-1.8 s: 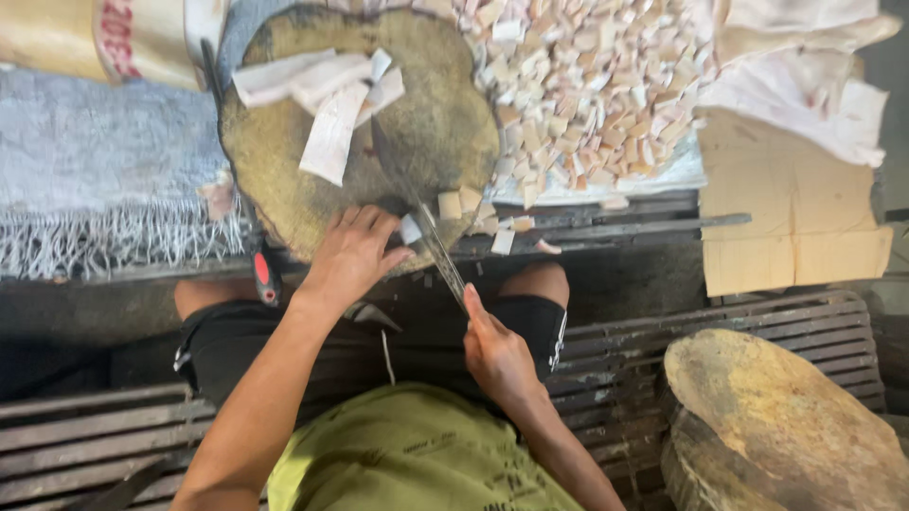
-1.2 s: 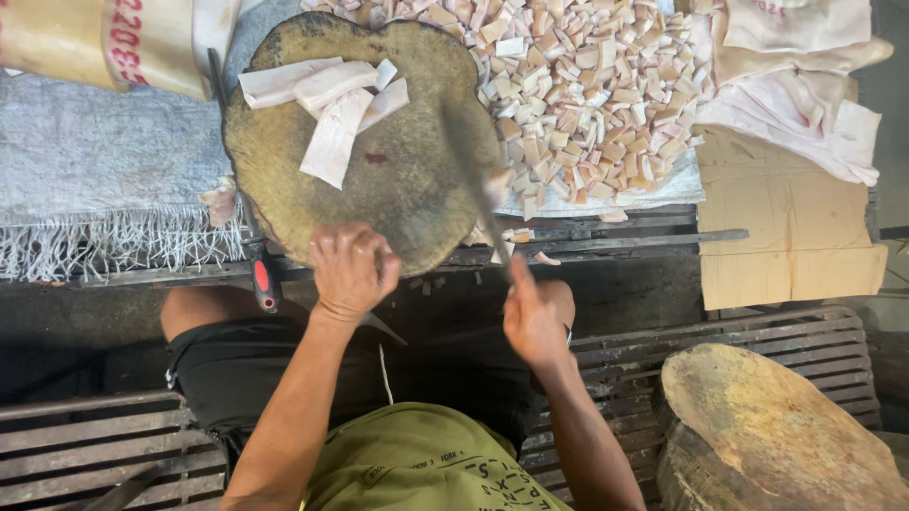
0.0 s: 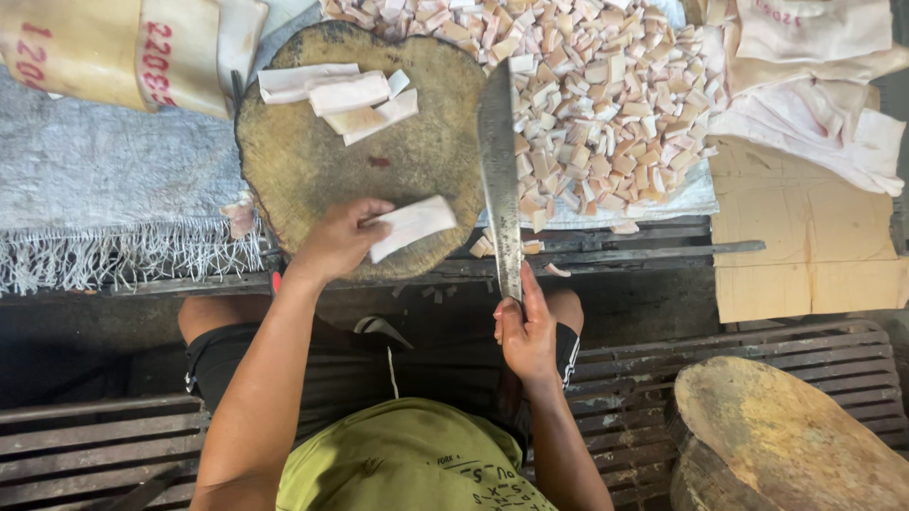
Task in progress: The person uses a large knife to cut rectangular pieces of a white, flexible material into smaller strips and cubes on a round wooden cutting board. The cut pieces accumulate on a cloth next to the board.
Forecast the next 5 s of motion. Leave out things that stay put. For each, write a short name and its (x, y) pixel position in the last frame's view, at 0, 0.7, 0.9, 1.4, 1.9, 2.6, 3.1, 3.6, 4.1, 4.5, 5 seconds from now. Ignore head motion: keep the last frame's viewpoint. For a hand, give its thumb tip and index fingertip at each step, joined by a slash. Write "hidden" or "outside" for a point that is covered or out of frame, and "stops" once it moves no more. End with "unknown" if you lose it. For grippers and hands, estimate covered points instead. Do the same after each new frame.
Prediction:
large machete knife: (503, 213) (444, 219) (515, 190) (466, 202) (442, 218) (524, 196) (441, 233) (461, 220) (521, 206) (467, 226) (495, 222)
thick white rind strip: (349, 94) (349, 94) (349, 94) (349, 94) (349, 94) (349, 94) (349, 94) (349, 94) (355, 99) (358, 99) (414, 186)
left hand: (393, 226)/(391, 209) (373, 235)/(372, 221) (378, 233)/(376, 217) (382, 232)/(381, 217) (380, 232)/(379, 223) (379, 232)/(374, 228) (382, 229)/(376, 224) (324, 180)/(315, 156) (346, 129)/(331, 91) (348, 112)/(336, 71) (393, 201)/(390, 183)
right hand: (509, 304)/(524, 262) (479, 320)/(480, 277) (529, 309)/(543, 272) (502, 318)/(510, 274) (483, 325)/(489, 280) (519, 333)/(542, 295) (477, 333)/(484, 285) (513, 298)/(509, 265) (524, 284)/(538, 244) (481, 297)/(490, 259) (496, 301)/(513, 261)

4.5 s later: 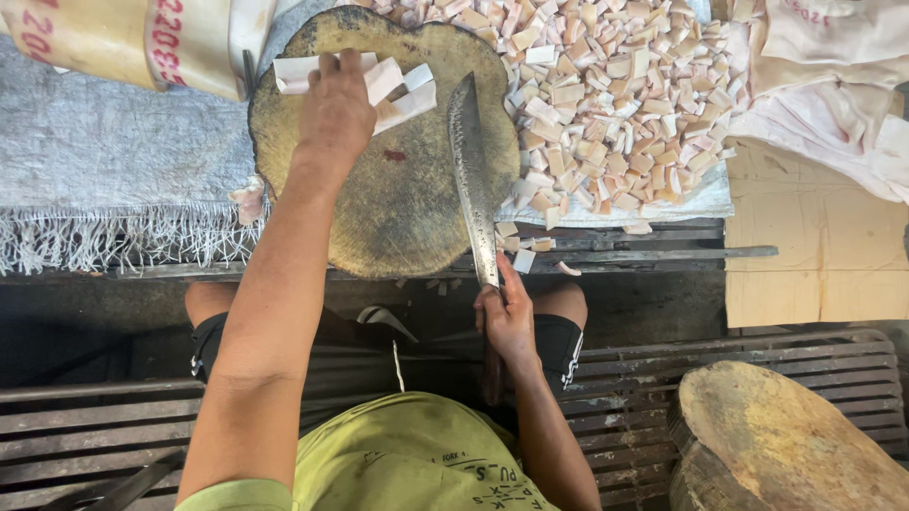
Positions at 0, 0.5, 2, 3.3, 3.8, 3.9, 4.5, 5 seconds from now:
large machete knife: (477, 220) (506, 217) (512, 191) (426, 239) (506, 213) (505, 210) (554, 175) (515, 208)
thick white rind strip: (372, 85) (427, 178) (418, 228) (417, 235) (418, 236) (414, 231) hidden hidden
long white rind strip: (303, 74) (303, 74) (303, 74) (303, 74) (303, 74) (303, 74) (344, 78) (350, 80)
left hand: (361, 98)/(350, 55) (404, 192)/(401, 173) (383, 253)/(407, 230) (396, 258)/(408, 238) (401, 239)/(414, 226) (390, 223)/(401, 209) (342, 107)/(334, 49) (347, 126)/(355, 96)
right hand: (488, 292)/(498, 254) (504, 297)/(522, 258) (530, 325)/(549, 283) (476, 340)/(471, 292) (521, 291)/(529, 247) (521, 305)/(535, 263) (562, 253)/(576, 215) (516, 287)/(532, 248)

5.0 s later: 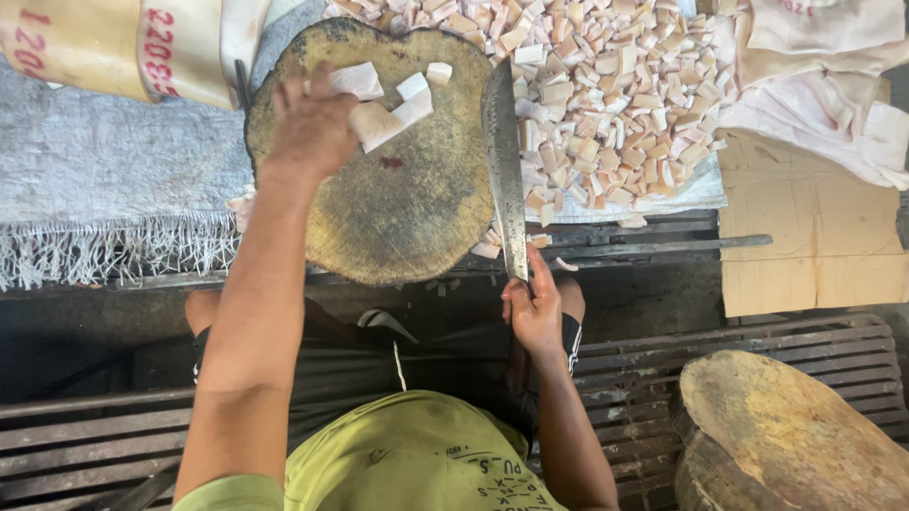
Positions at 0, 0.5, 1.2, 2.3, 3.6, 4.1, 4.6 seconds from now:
large machete knife: (510, 206) (502, 223) (584, 192) (463, 226) (468, 236) (531, 174) (508, 200)
long white rind strip: (341, 84) (364, 125) stops
tan and white rind strip: (368, 124) (382, 159) (430, 233) (431, 242) (429, 241) hidden hidden
narrow white rind strip: (406, 114) (406, 114) (406, 114) (406, 114) (406, 114) (414, 121) (439, 209)
left hand: (340, 130)/(347, 100) (395, 158)/(373, 136) (406, 264)/(399, 233) (387, 258)/(405, 246) (369, 245)/(375, 232) (423, 158)/(395, 114) (405, 230)/(413, 206)
right hand: (514, 284)/(528, 244) (505, 292)/(518, 255) (539, 322)/(570, 293) (494, 326)/(505, 287) (508, 346)/(514, 301) (548, 254)/(557, 216) (522, 294)/(536, 252)

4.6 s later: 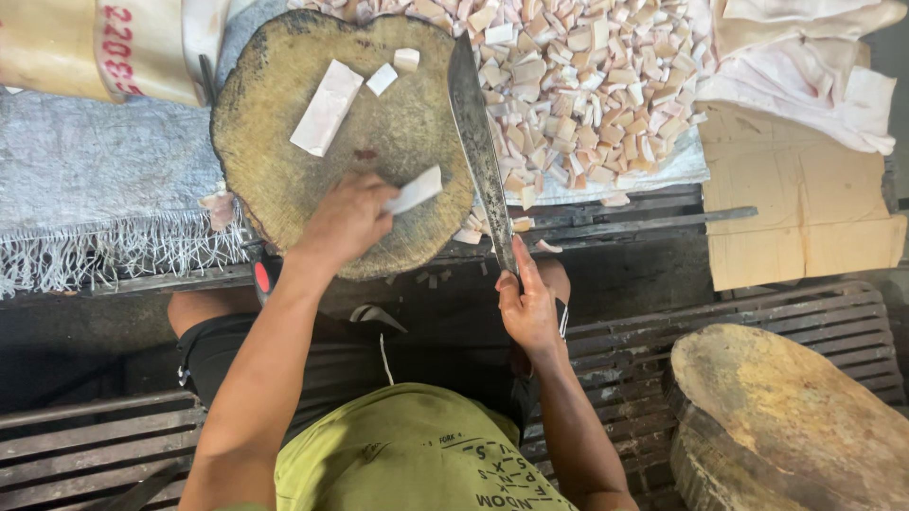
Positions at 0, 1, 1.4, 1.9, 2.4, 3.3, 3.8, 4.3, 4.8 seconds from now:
large machete knife: (489, 185) (431, 224) (425, 237) (408, 246) (424, 244) (472, 196) (471, 157) (463, 174) (441, 187)
long white rind strip: (327, 108) (327, 108) (327, 108) (327, 108) (327, 108) (340, 89) (393, 199) (386, 209) (383, 212)
narrow white rind strip: (411, 193) (398, 234) (398, 235) (388, 244) hidden hidden hidden hidden hidden
left hand: (386, 221)/(393, 196) (384, 254)/(381, 231) (387, 250)/(382, 231) (387, 263)/(370, 236) (354, 239)/(349, 228) (353, 135)/(342, 93) (376, 235)/(386, 200) (374, 244)/(371, 208) (341, 250)/(363, 224)
right hand: (508, 279)/(519, 236) (479, 320)/(475, 276) (473, 324)/(474, 281) (471, 338)/(466, 293) (488, 317)/(480, 277) (482, 275)/(495, 235) (502, 273)/(514, 231) (497, 280)/(507, 237) (487, 294)/(493, 247)

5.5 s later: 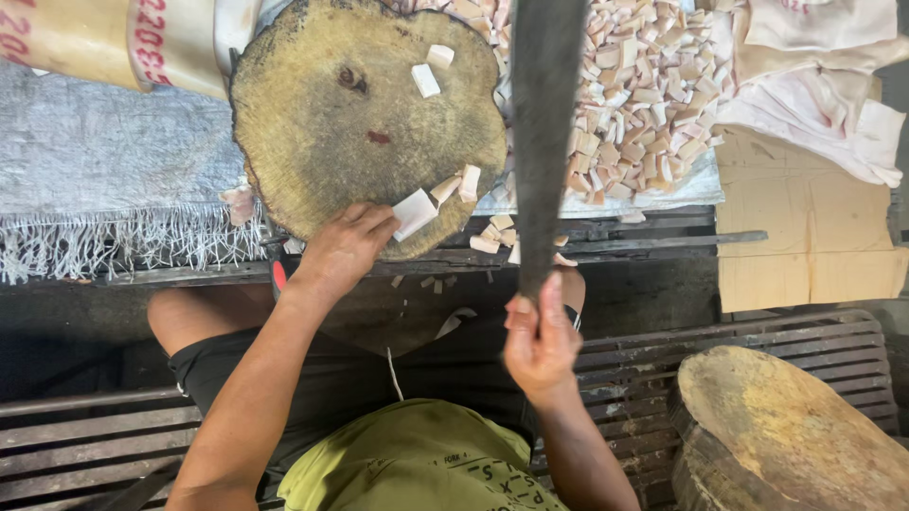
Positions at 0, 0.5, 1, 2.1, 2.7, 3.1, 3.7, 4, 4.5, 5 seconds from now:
large machete knife: (541, 170) (521, 179) (424, 241) (451, 149) stops
rind sheet stamped 12044: (63, 38) (63, 38) (63, 38) (63, 38) (63, 38) (63, 38) outside outside outside (37, 25)
left hand: (373, 241)/(391, 220) (373, 241)/(387, 221) (367, 248)/(366, 242) (395, 175)/(374, 139) (406, 175)/(394, 134) (349, 137)/(340, 109) (179, 145)/(152, 93) (170, 131)/(139, 76) (74, 17)/outside (148, 83)/(140, 75)
right hand: (520, 305)/(546, 275) (509, 316)/(532, 279) (485, 338)/(489, 293) (386, 209)/(382, 179) (411, 179)/(410, 152) (369, 145)/(363, 123) (99, 23)/(134, 29) (104, 27)/(109, 22) (156, 74)/(144, 63) (124, 58)/(143, 61)

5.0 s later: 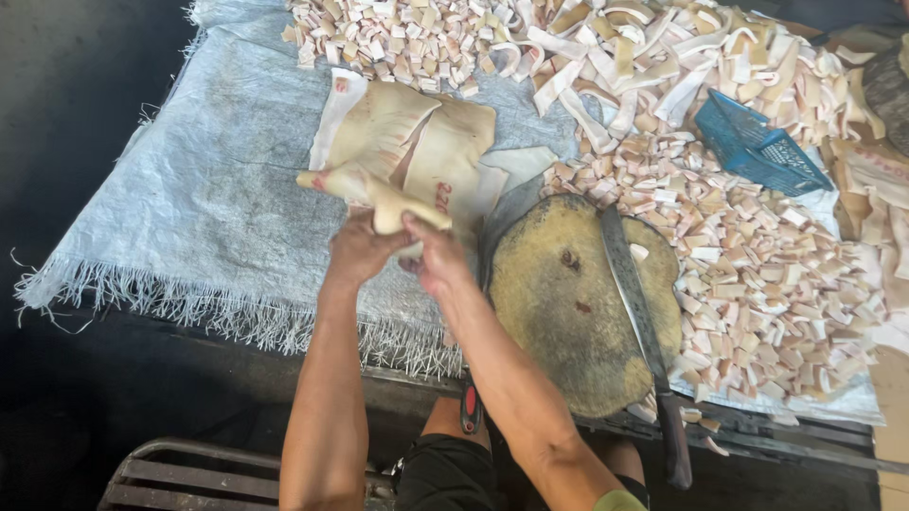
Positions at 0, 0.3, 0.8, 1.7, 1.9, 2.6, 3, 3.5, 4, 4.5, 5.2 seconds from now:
large machete knife: (648, 341) (648, 341) (648, 341) (648, 341) (648, 341) (648, 341) (612, 323) (720, 366) (611, 363) (660, 380) (733, 393)
rind sheet stamped 12044: (384, 199) (409, 113) (400, 28) (367, 275) stops
rind sheet stamped 22085: (452, 187) (452, 187) (452, 187) (438, 244) (464, 232) (522, 286) (596, 203) (547, 329) (530, 338) (530, 341) (672, 304)
left hand: (415, 234)/(403, 223) (434, 144)/(426, 126) (411, 36)/(398, 18) (413, 257)/(324, 244) (442, 270)/(372, 236) (527, 241)/(523, 217) (592, 214)/(604, 184) (563, 390)/(574, 366) (481, 323)/(440, 320) (483, 329)/(457, 305) (709, 268)/(694, 238)
right hand: (406, 215)/(408, 214) (427, 131)/(423, 124) (445, 61)/(423, 33) (452, 203)/(463, 175) (489, 189)/(509, 153) (574, 246)/(589, 197) (612, 389)/(616, 379) (681, 437)/(697, 418) (611, 430)/(616, 411) (658, 427)/(647, 416) (715, 443)/(723, 430)

